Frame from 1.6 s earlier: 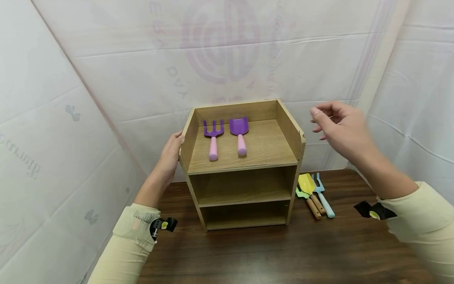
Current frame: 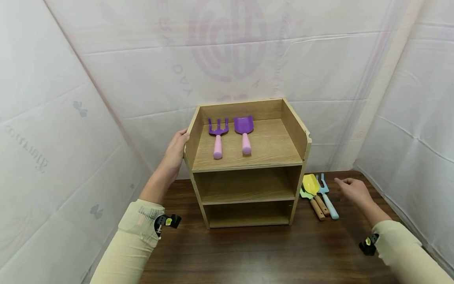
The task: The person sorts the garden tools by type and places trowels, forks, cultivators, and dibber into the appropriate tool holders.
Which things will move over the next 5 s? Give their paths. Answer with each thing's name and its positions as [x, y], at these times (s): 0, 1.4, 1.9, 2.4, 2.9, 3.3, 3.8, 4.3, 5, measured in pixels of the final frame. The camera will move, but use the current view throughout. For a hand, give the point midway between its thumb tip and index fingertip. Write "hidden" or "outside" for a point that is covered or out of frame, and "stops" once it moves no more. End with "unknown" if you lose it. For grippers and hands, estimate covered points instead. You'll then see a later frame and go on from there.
light blue garden fork: [326, 196] [326, 196] [326, 196] [329, 197] [331, 197] [332, 196] [335, 194] [338, 177] [342, 149]
right hand: [334, 182] [327, 206] [326, 208] [332, 206] unknown

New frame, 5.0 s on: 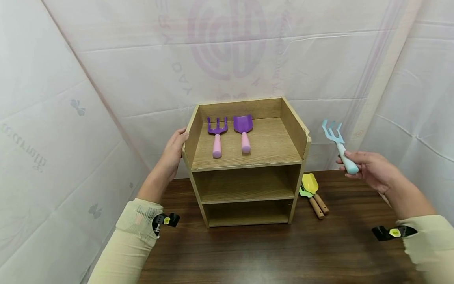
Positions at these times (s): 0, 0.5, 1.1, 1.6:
light blue garden fork: [341, 148] [337, 136] [329, 129] [313, 123]
right hand: [339, 156] [335, 148] [327, 142] [311, 138]

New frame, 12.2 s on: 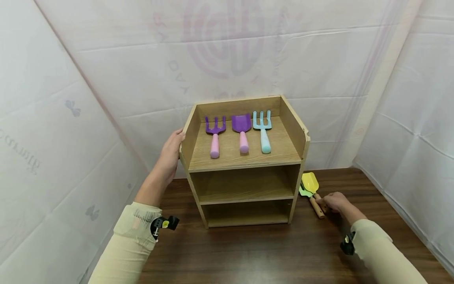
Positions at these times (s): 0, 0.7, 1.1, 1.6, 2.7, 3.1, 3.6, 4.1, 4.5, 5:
yellow trowel with wooden handle: [314, 192] [314, 192] [314, 192] [315, 191] [321, 189] [325, 186] [326, 179] [328, 168] [325, 159] [325, 145]

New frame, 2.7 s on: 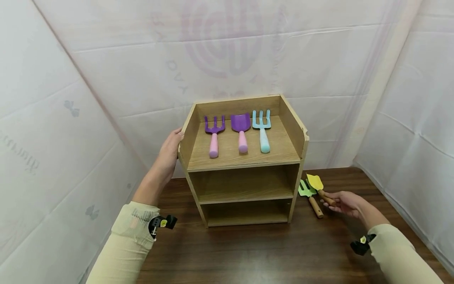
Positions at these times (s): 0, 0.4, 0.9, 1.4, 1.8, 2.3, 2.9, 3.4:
yellow trowel with wooden handle: [320, 189] [324, 186] [324, 179] [326, 168] [323, 158] [323, 145] [323, 129] hidden
right hand: [317, 196] [323, 193] [326, 187] [329, 177] [329, 168] [329, 155] [331, 141] unknown

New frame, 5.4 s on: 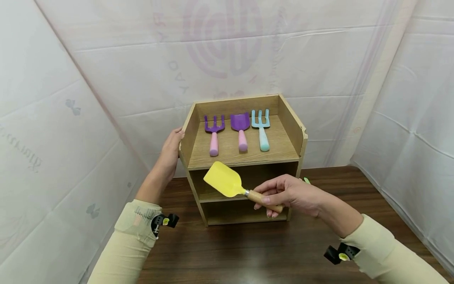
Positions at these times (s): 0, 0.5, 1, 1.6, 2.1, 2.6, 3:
yellow trowel with wooden handle: [240, 190] [237, 198] [237, 190] [238, 183] [232, 184] [230, 184] [226, 184]
right hand: [251, 200] [247, 204] [243, 197] [240, 191] [231, 192] [226, 191] [223, 190]

